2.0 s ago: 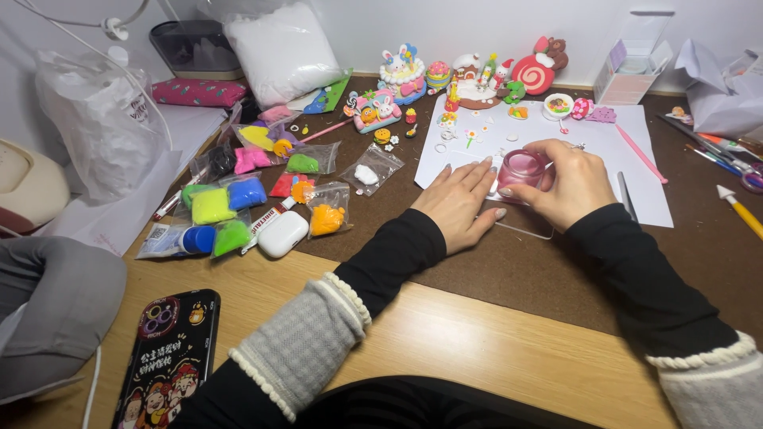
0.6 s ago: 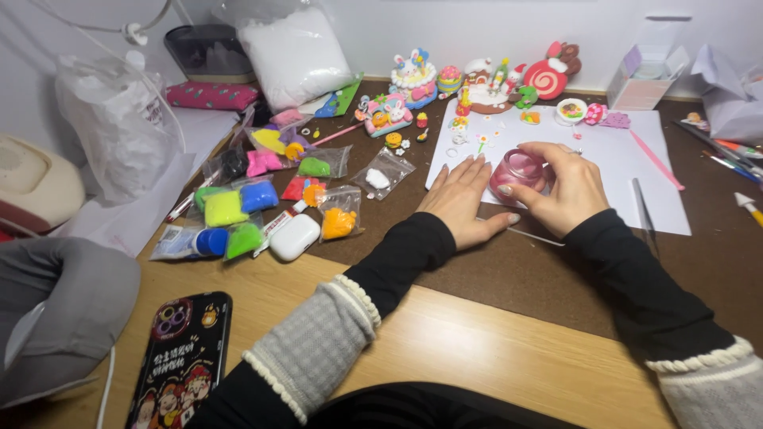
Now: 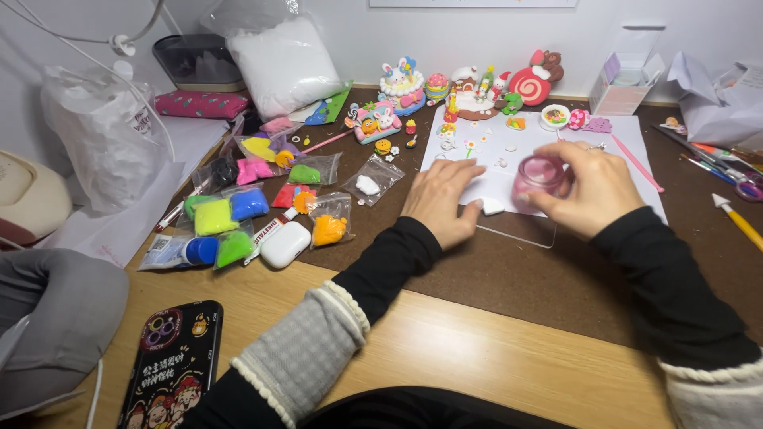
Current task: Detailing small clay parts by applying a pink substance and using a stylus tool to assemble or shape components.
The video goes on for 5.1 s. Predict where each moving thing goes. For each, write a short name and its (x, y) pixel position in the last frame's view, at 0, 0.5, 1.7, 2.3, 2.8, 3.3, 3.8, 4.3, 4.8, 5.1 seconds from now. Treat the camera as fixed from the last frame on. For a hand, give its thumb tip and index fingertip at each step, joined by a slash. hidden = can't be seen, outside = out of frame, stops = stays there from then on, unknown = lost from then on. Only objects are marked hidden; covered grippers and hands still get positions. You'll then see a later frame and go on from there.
pink glass jar: (540, 182) (531, 199) (523, 193) (521, 194) (522, 181) (513, 183) (534, 186) (520, 194) stops
left hand: (480, 205)/(483, 175) (492, 214)/(490, 195) (504, 234)/(488, 179) (504, 235)/(489, 178) (504, 234)/(488, 178) (505, 234)/(482, 172) (506, 234)/(485, 173) stops
right hand: (527, 198)/(537, 157) (517, 216)/(528, 183) (508, 210)/(521, 172) (506, 214)/(521, 177) (510, 198)/(520, 156) (501, 196)/(512, 155) (520, 201)/(529, 163) (507, 211)/(514, 172) (501, 214)/(530, 182) (501, 217)/(520, 182)

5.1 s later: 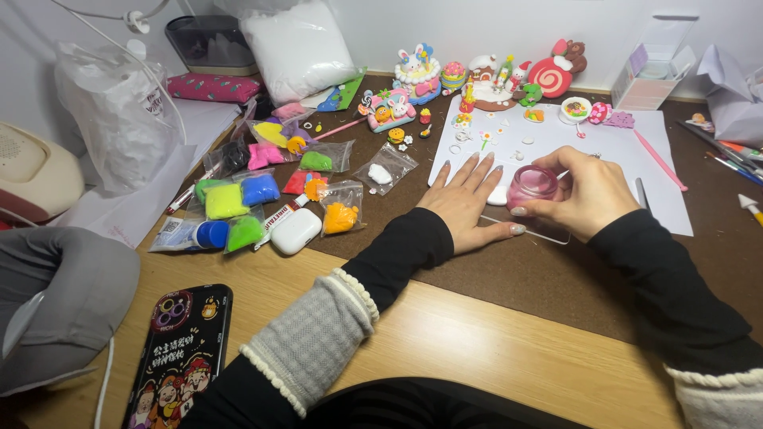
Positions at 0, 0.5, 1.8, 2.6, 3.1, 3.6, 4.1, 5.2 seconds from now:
pink glass jar: (533, 191) (541, 186) (571, 158) (561, 191) (548, 191) (544, 191) (543, 188) (528, 180)
small flat piece of white clay: (498, 195) (498, 195) (495, 211) (510, 193) stops
left hand: (518, 230)/(500, 170) (518, 229)/(500, 170) (493, 229)/(510, 197) (516, 209)/(509, 180) (534, 237)/(498, 171) (535, 238)/(498, 172) (534, 238)/(497, 170) (534, 241)/(494, 176)
right hand: (515, 212)/(536, 176) (528, 203)/(536, 163) (556, 175)/(570, 128) (547, 206)/(555, 171) (530, 209)/(549, 174) (524, 210)/(555, 173) (525, 205)/(550, 172) (517, 197)/(526, 152)

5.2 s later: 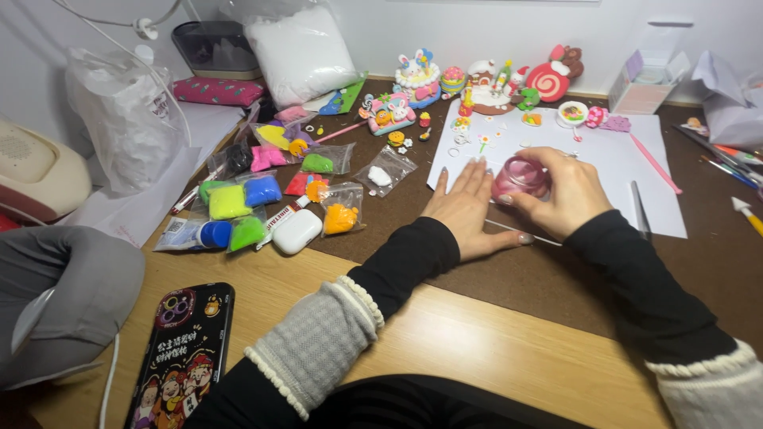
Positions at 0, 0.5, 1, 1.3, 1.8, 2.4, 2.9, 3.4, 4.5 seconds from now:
pink glass jar: (522, 182) (514, 182) (545, 161) (574, 155) (633, 151) (685, 184) (693, 175) (557, 171) (541, 183)
small flat piece of white clay: (505, 192) (505, 192) (505, 192) (505, 192) (522, 202) (540, 189) (548, 175) (513, 203) (513, 203)
left hand: (526, 242)/(489, 179) (526, 244)/(481, 175) (527, 243)/(487, 167) (526, 245)/(509, 166) (525, 217)/(515, 200) (538, 200)/(541, 178) (543, 169)/(545, 176) (509, 176)/(511, 176) (494, 177)/(499, 172)
right hand: (511, 199)/(519, 155) (506, 192)/(512, 149) (533, 171)/(551, 132) (559, 165)/(579, 128) (610, 162)/(644, 129) (661, 188)/(710, 162) (668, 184)/(718, 156) (544, 183)/(558, 140) (531, 196)/(542, 158)

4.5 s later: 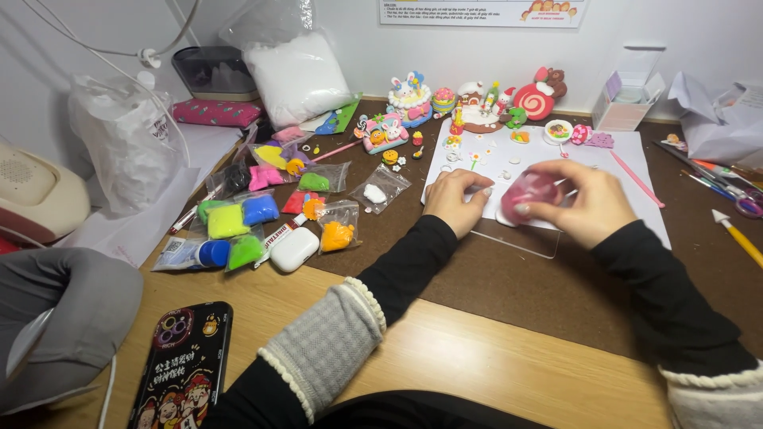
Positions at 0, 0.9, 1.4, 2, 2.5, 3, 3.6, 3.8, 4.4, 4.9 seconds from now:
pink glass jar: (531, 198) (663, 179) (660, 183) (535, 196) (509, 210) (536, 182) (516, 205) (517, 200) (553, 167) (696, 168)
left hand: (486, 192)/(491, 187) (519, 230)/(517, 207) (516, 221)/(509, 213) (485, 175)/(482, 163) (487, 177)/(484, 172) (486, 176)/(485, 174) (488, 178)/(486, 175) (488, 179)/(486, 177) (488, 183)/(488, 178) (520, 225)/(529, 206)
right hand: (521, 210)/(531, 174) (636, 186)/(673, 157) (635, 193)/(676, 163) (532, 209)/(534, 162) (510, 226)/(503, 183) (538, 196)/(544, 156) (518, 217)/(520, 177) (520, 211)/(523, 169) (550, 183)/(559, 147) (657, 178)/(702, 153)

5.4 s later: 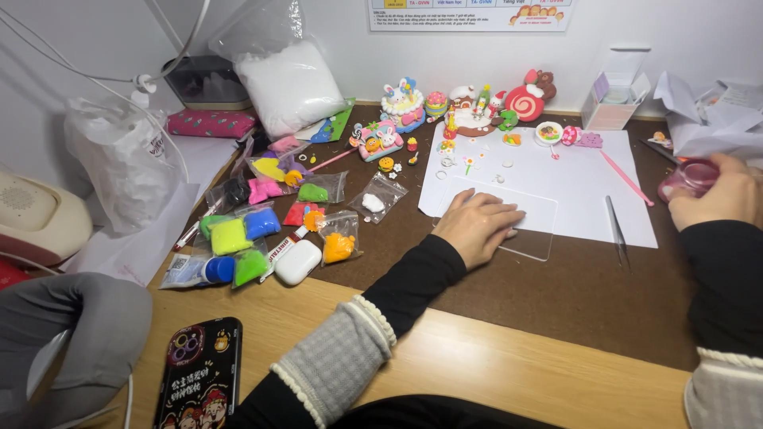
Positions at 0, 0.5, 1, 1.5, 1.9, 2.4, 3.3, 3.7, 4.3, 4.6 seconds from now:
pink glass jar: (689, 182) (678, 185) stops
yellow sculpting stylus with white tips: hidden hidden hidden (691, 175) (603, 227) (559, 258) (558, 249) (552, 251) stops
left hand: (512, 230)/(522, 217) (512, 228)/(513, 211) (508, 243)/(509, 211) (511, 249)/(510, 207) (517, 255)/(508, 212) (520, 256)/(505, 208) (519, 256)/(506, 208) (520, 256)/(505, 208) (522, 257)/(510, 206) (523, 257)/(512, 208)
right hand: (668, 190)/(703, 158) (678, 178)/(710, 155) unknown

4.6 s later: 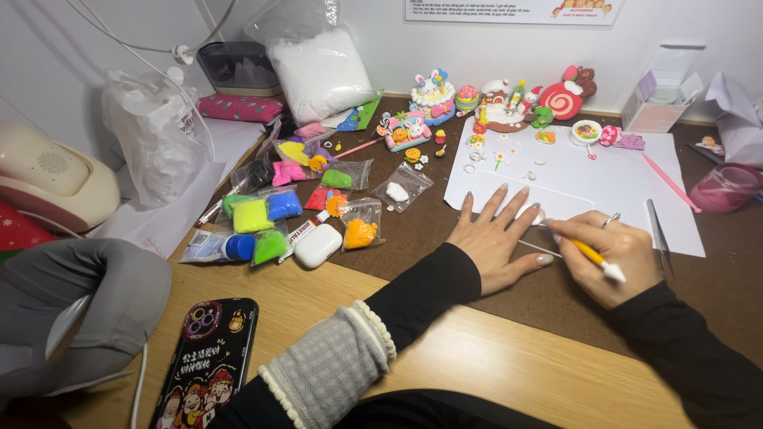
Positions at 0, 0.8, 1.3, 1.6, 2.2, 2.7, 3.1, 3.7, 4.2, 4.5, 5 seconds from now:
yellow sculpting stylus with white tips: (583, 249) (580, 254) (559, 256) (560, 260) (553, 266) (549, 272) (560, 264) (554, 256) (557, 253) stops
left hand: (548, 258)/(538, 208) (527, 236)/(530, 196) (531, 243)/(538, 207) (533, 243)/(535, 203) (532, 244)/(534, 203) (531, 244)/(535, 204) (534, 244)/(537, 206) stops
right hand: (563, 237)/(549, 226) (565, 243)/(555, 230) (549, 243)/(544, 236) (547, 248)/(546, 239) (544, 254)/(541, 245) (536, 255)/(539, 249) (549, 250)/(546, 241) (547, 245)/(537, 234) stops

